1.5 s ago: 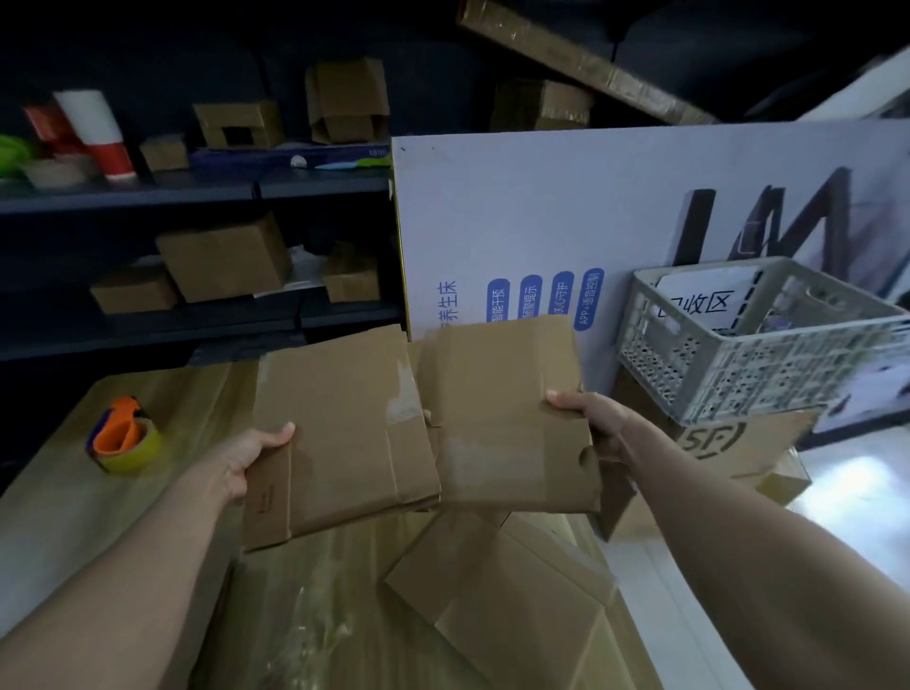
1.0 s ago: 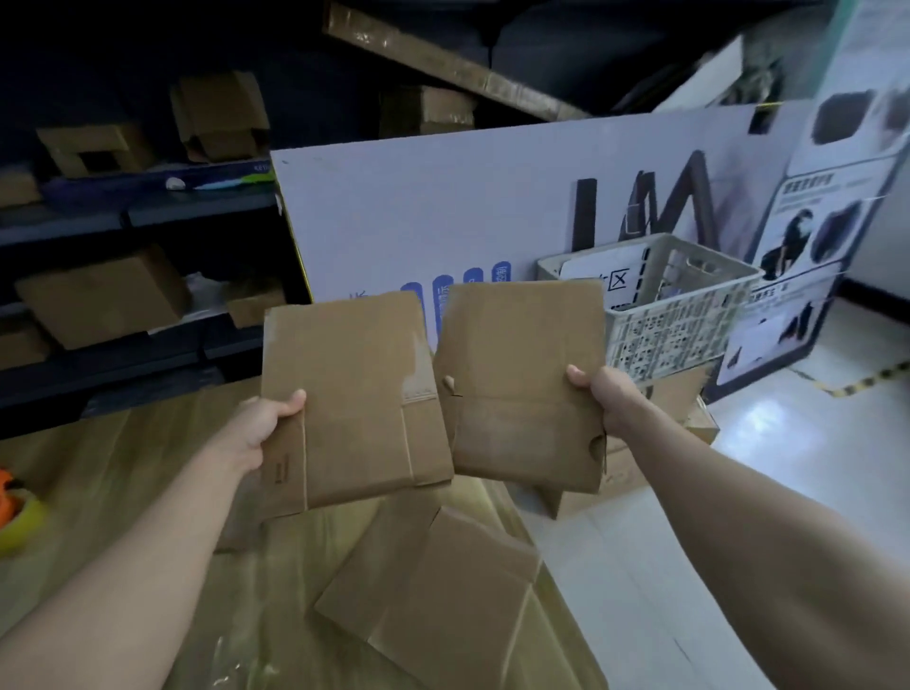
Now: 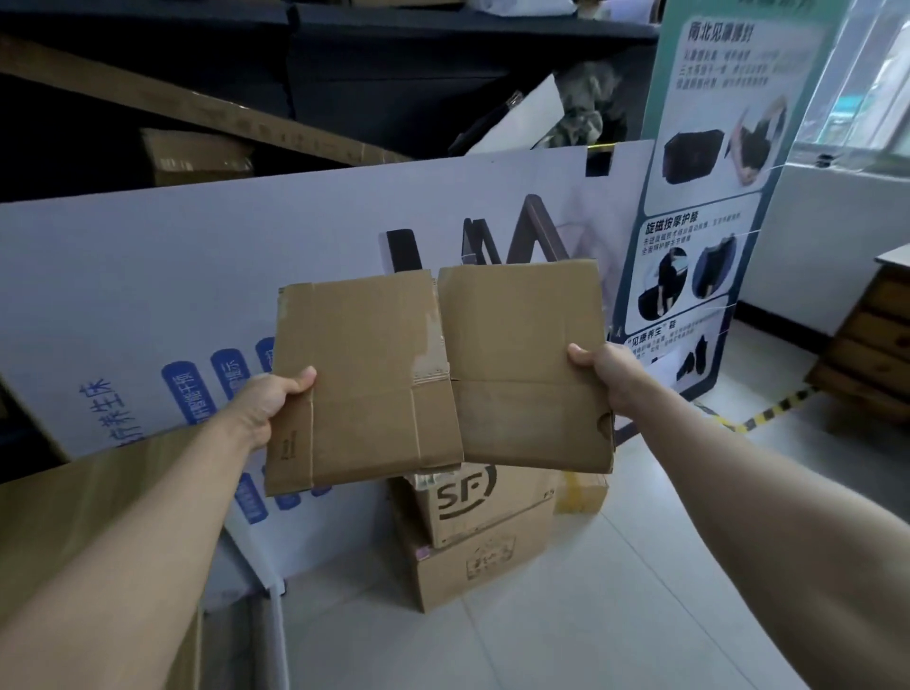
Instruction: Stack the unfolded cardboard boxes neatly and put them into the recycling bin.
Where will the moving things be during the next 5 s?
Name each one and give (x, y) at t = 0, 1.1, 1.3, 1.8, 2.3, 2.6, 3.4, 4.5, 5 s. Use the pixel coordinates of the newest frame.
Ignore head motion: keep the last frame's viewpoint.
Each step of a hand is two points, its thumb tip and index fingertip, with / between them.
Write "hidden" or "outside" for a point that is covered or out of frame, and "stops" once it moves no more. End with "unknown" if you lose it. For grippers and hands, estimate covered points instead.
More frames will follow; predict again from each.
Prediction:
flattened cardboard box with torn tape patch: (364, 381) (434, 318) (445, 322) (455, 318) (461, 313) (473, 317) (463, 393) (461, 392) (463, 384)
flattened cardboard box with thumb notch: (526, 367) (520, 283) (514, 289) (515, 317) (503, 301) (502, 306) (468, 385) (467, 388) (468, 381)
left hand: (319, 372)/(322, 382) (407, 318)/(409, 328) (417, 324)/(419, 333) (431, 331)/(423, 344) (460, 324)/(457, 342) (438, 328)/(398, 364) (432, 395)/(415, 404) (425, 402)/(423, 405) (430, 394)/(425, 398)
right hand: (566, 348)/(569, 348) (504, 275)/(500, 279) (484, 282)/(482, 295) (470, 267)/(470, 300) (486, 295)/(484, 292) (501, 296)/(495, 297) (487, 370)/(495, 374) (493, 365)/(495, 368) (496, 366)/(500, 366)

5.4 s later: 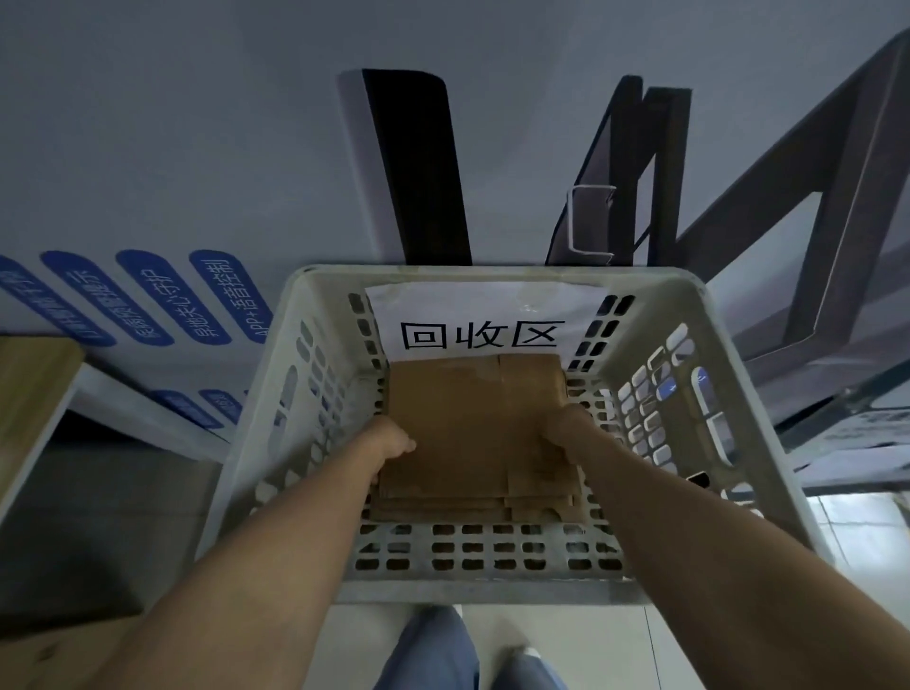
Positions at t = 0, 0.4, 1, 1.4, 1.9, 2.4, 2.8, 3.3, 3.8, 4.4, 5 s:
flattened cardboard box with thumb notch: (479, 452) (480, 517) hidden hidden hidden hidden hidden hidden hidden hidden hidden
left hand: (416, 447)/(394, 435) (413, 385)/(416, 392) unknown

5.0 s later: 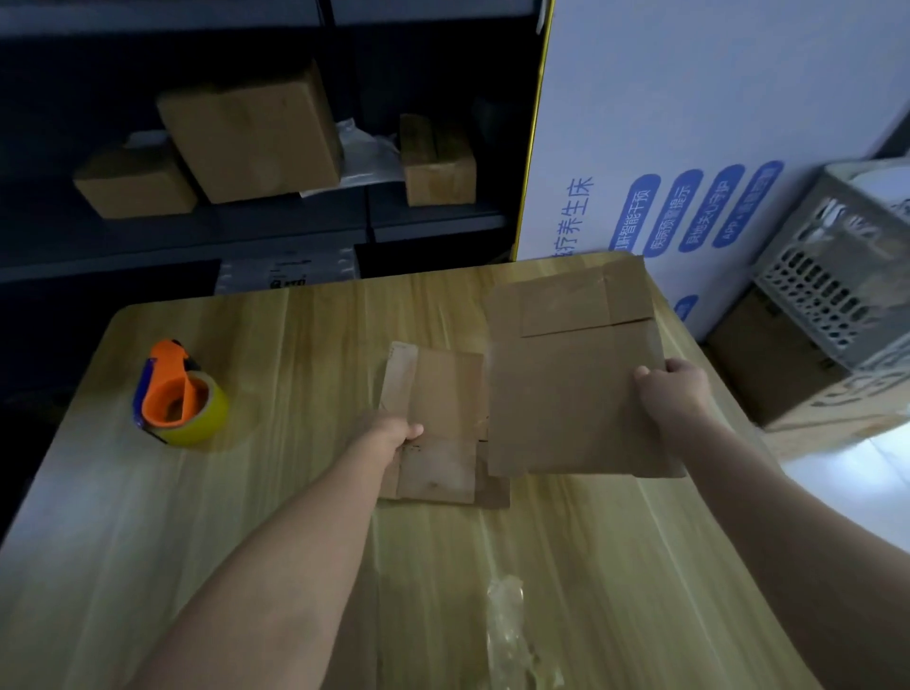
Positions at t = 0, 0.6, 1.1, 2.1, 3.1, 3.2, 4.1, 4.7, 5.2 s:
large plain flattened cardboard box: (576, 373) (601, 411) (533, 518) (479, 527) (425, 555) (425, 561) (456, 564) (649, 480) outside
small flattened cardboard box with taped corners: (441, 424) (376, 407) (270, 608) (259, 572) (416, 556) (416, 561) (457, 560) (623, 467) outside
small flattened cardboard box: outside outside outside outside outside outside outside (373, 522) outside
left hand: (424, 426)/(393, 425) (331, 430)/(289, 425) outside (170, 643)/(166, 616) (348, 613)/(235, 610) (352, 615)/(237, 609) (274, 685)/(257, 686) (331, 486)/(296, 468) outside/(875, 399)
right hand: (640, 365)/(647, 364) (696, 408)/(692, 405) (632, 512)/(621, 497) (562, 542)/(565, 531) (496, 550)/(496, 579) (470, 582)/(488, 592) (505, 574)/(522, 568) (764, 517)/(753, 532) outside

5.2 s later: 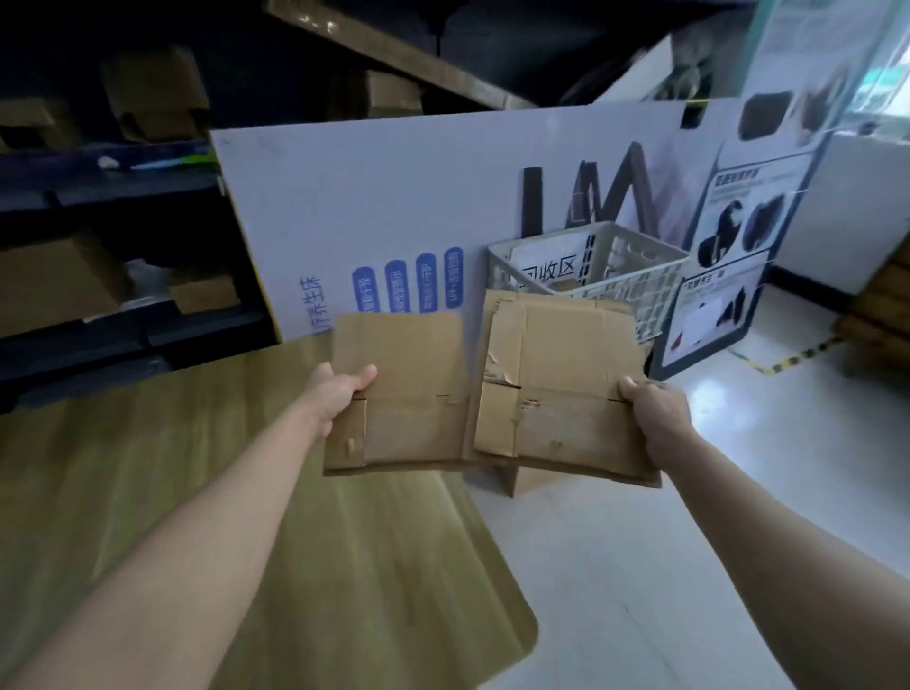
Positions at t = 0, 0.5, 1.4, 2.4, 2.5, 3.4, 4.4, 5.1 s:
large plain flattened cardboard box: (562, 387) (677, 314) (659, 224) (597, 258) (599, 255) (599, 265) (584, 271) (569, 298)
small flattened cardboard box with taped corners: (562, 387) (677, 314) (659, 224) (595, 256) (597, 252) (596, 262) (583, 267) (568, 295)
small flattened cardboard box: (398, 393) (512, 313) (535, 260) (530, 276) (533, 277) (552, 273) (556, 279) (550, 313)
left hand: (377, 371)/(362, 371) (506, 281)/(494, 283) (539, 233)/(527, 244) (536, 251)/(532, 260) (540, 252)/(536, 262) (560, 254)/(554, 271) (574, 259)/(573, 274) (554, 287)/(530, 304)
right hand: (619, 376)/(623, 385) (729, 306)/(726, 314) (682, 209)/(688, 214) (591, 234)/(588, 240) (586, 231)/(587, 235) (575, 232)/(578, 235) (584, 244)/(577, 251) (575, 276)/(578, 280)

